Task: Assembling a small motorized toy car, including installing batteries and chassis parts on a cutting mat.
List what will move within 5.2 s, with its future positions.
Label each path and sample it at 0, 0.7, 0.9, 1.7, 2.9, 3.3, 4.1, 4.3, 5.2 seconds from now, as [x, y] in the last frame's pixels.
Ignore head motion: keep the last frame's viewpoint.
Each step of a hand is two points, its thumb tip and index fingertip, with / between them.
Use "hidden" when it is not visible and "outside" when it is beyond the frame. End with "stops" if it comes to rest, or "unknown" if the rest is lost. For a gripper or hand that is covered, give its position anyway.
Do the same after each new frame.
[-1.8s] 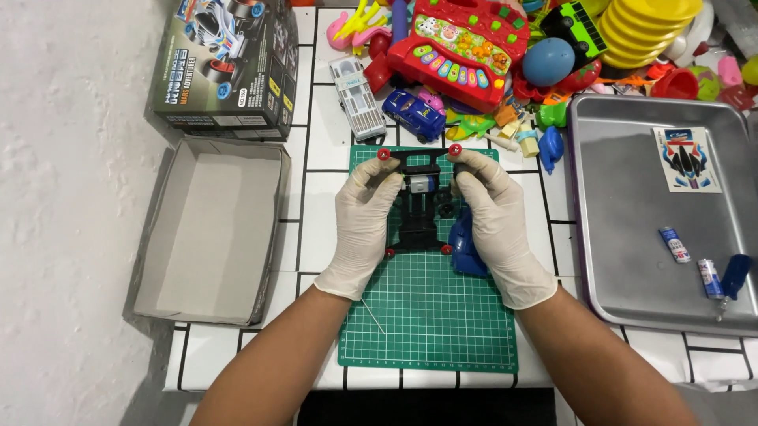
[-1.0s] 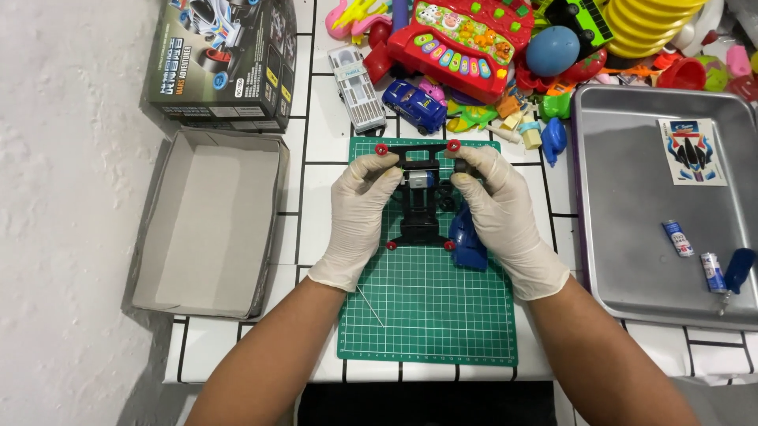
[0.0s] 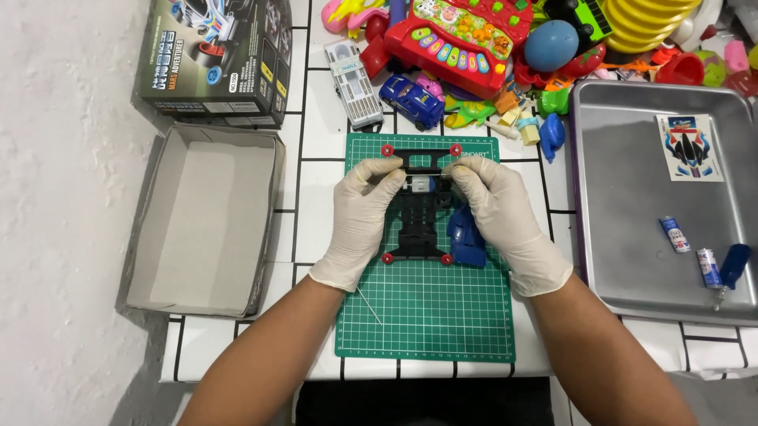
black toy car chassis with red rollers: [419, 206] [416, 198] [420, 198] [421, 199] [380, 192] [375, 185] [390, 143] [382, 151] [387, 166]
left hand: [406, 169]/[401, 159] [403, 166]/[398, 154] [408, 172]/[401, 154] [403, 175]/[404, 146] [445, 219]/[403, 133] [444, 217]/[416, 138] [402, 183]/[427, 148] [370, 167]/[412, 154] [402, 166]/[408, 156]
right hand: [449, 167]/[443, 165] [441, 177]/[445, 146] [444, 172]/[448, 146] [452, 174]/[460, 151] [427, 201]/[434, 190] [433, 199]/[417, 179] [416, 205]/[419, 192] [401, 225]/[407, 204] [413, 204]/[416, 197]

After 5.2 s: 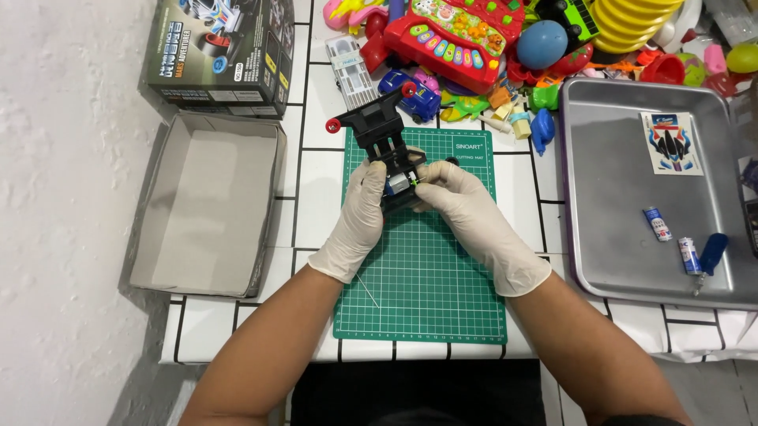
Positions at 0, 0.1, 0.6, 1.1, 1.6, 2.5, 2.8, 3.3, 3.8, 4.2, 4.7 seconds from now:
black toy car chassis with red rollers: [387, 151] [389, 152] [366, 135] [369, 141] [375, 141] [376, 141] [380, 141] [382, 144] [383, 146] stops
small black wheel: hidden hidden [449, 164] [450, 165] [463, 158] [422, 170] [422, 169] [422, 172] [422, 173] stops
left hand: [402, 150]/[408, 143] [395, 154]/[412, 149] [366, 134]/[387, 132] [362, 119]/[390, 142] [365, 134]/[400, 139] [361, 135]/[393, 135] [364, 135]/[391, 136] [364, 139]/[403, 143] [378, 140]/[408, 143] [389, 142]/[412, 144] [391, 143]/[414, 146]
right hand: [412, 189]/[414, 182] [411, 189]/[415, 183] [474, 157]/[462, 149] [466, 159]/[440, 159] [452, 162]/[450, 143] [421, 178]/[420, 153] [421, 177]/[421, 148] [423, 177]/[421, 151] [422, 179]/[423, 154] [419, 182]/[420, 159] [417, 184]/[419, 163]

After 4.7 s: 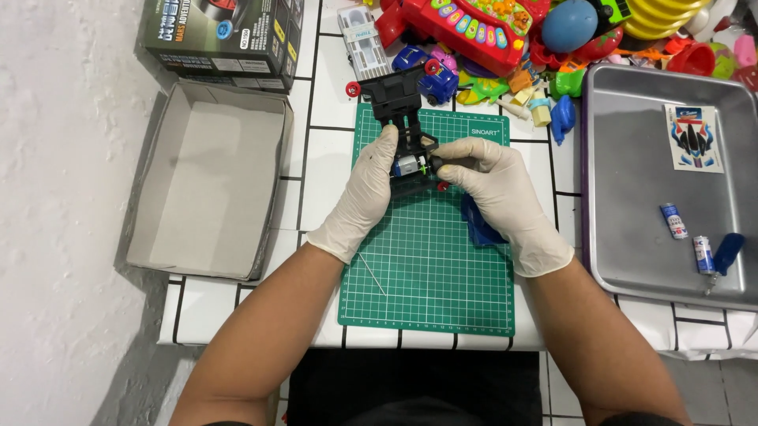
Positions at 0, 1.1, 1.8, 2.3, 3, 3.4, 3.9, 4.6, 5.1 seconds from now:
black toy car chassis with red rollers: [403, 133] [410, 135] [403, 131] [401, 131] [413, 127] [407, 124] [407, 132] [404, 132] [418, 154]
small black wheel: [437, 164] [445, 164] [438, 163] [436, 162] [445, 161] [440, 157] [437, 166] [435, 166] [440, 191]
left hand: [410, 125]/[432, 129] [428, 139]/[427, 135] [422, 135]/[420, 131] [420, 134]/[419, 129] [427, 126]/[427, 124] [422, 126]/[424, 124] [421, 134]/[423, 130] [418, 134]/[419, 129] [431, 157]/[432, 153]
right hand: [433, 170]/[435, 148] [442, 157]/[440, 142] [447, 161]/[439, 161] [466, 170]/[439, 143] [483, 165]/[451, 156] [475, 164]/[440, 145] [471, 168]/[441, 162] [470, 169]/[440, 169] [483, 142]/[482, 106]

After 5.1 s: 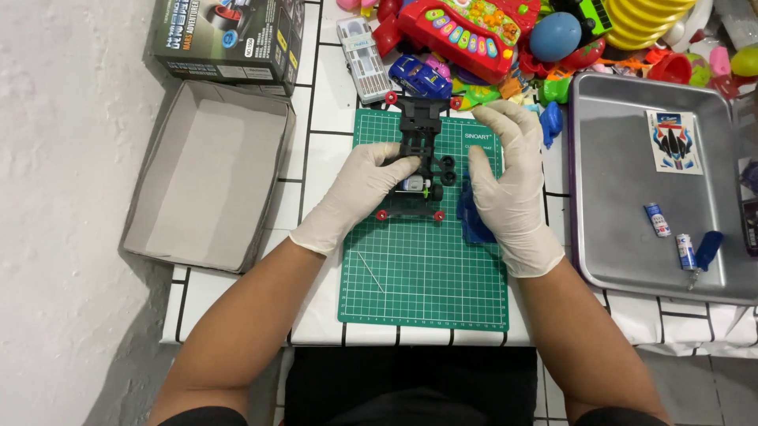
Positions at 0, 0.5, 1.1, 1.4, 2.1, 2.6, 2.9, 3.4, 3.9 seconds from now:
black toy car chassis with red rollers: [416, 156] [425, 182] [424, 185] [426, 189] [415, 218] stops
small black wheel: [437, 192] [440, 220] [438, 224] [439, 228] [441, 245] [438, 242] [437, 243] hidden hidden
left hand: [428, 159]/[429, 155] [447, 188]/[449, 181] [450, 188]/[449, 184] [451, 186]/[447, 187] [363, 115]/[373, 111] [368, 117]/[379, 116] [367, 117]/[378, 117] [362, 116]/[376, 119] [352, 110]/[367, 115]
right hand: [477, 144]/[476, 110] [440, 158]/[448, 124] [441, 163]/[443, 126] [444, 166]/[440, 129] [419, 192]/[408, 170] [418, 188]/[413, 167] [418, 189]/[411, 168] [384, 303]/[355, 239] [378, 303]/[353, 253]

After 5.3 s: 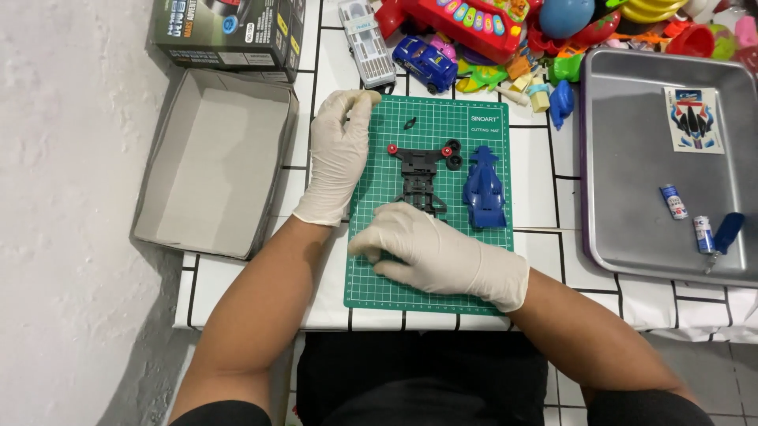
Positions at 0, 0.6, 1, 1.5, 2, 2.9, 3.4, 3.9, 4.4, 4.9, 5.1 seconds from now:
small black wheel: [452, 147] [452, 147] [452, 147] [455, 147] [460, 130] [415, 126] [426, 136] [426, 138] [426, 143] stops
thin metal axle rod: hidden [506, 92] [510, 91] [512, 94] [511, 94] [451, 137] [443, 142] [441, 144] [442, 148] stops
left hand: [367, 95]/[379, 96] [455, 174]/[449, 137] [463, 171]/[453, 139] [456, 154]/[457, 144] [464, 134]/[471, 115] [413, 124]/[421, 102] [429, 137]/[436, 117] [430, 139]/[435, 120] [433, 147]/[435, 127] [437, 152]/[437, 132] [437, 153]/[437, 133]
right hand: [372, 266]/[356, 255] [511, 107]/[514, 88] [517, 104]/[519, 87] [519, 104]/[520, 89] [523, 105]/[521, 95] [460, 139]/[451, 131] [455, 147]/[446, 134] [452, 146]/[444, 136] [453, 149]/[444, 141] [452, 157]/[444, 152] [451, 156]/[443, 153]

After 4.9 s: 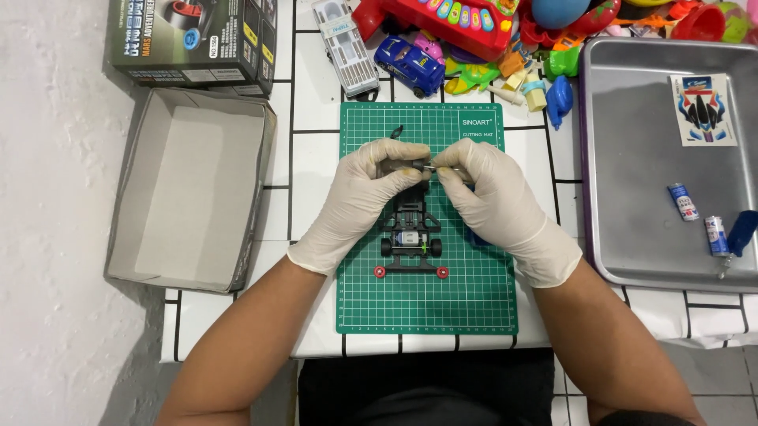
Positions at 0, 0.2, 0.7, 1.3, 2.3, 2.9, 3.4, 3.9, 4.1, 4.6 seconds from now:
black toy car chassis with red rollers: [410, 218] [410, 218] [410, 218] [410, 218] [409, 216] [403, 197] stops
small black wheel with axle: [386, 247] [386, 247] [386, 247] [386, 247] [385, 248] [384, 235] stops
small black wheel: [436, 247] [436, 247] [436, 247] [436, 247] [436, 245] [433, 225] [431, 220] [430, 221] stops
small black wheel: [418, 164] [418, 164] [418, 166] [409, 150] [471, 133] [486, 133] [471, 146] [469, 145] [462, 146] [442, 154]
thin metal axle rod: [434, 167] [433, 167] [432, 167] [401, 135] [443, 118] [460, 126] [438, 154] [436, 152] [432, 153] [425, 156]
left hand: [428, 172]/[427, 149] [428, 172]/[427, 149] [430, 175]/[428, 150] [401, 149]/[410, 130] [403, 194]/[401, 158] [388, 175]/[389, 144] [382, 169]/[386, 136] [383, 168]/[388, 133] [385, 169]/[389, 133] [389, 172]/[395, 131]
right hand: [446, 172]/[437, 168] [445, 171]/[436, 169] [439, 168]/[432, 164] [417, 178]/[434, 125] [457, 138]/[473, 112] [470, 136]/[472, 117] [463, 150]/[458, 136] [462, 148]/[455, 131] [449, 155]/[447, 133] [435, 170]/[436, 140]

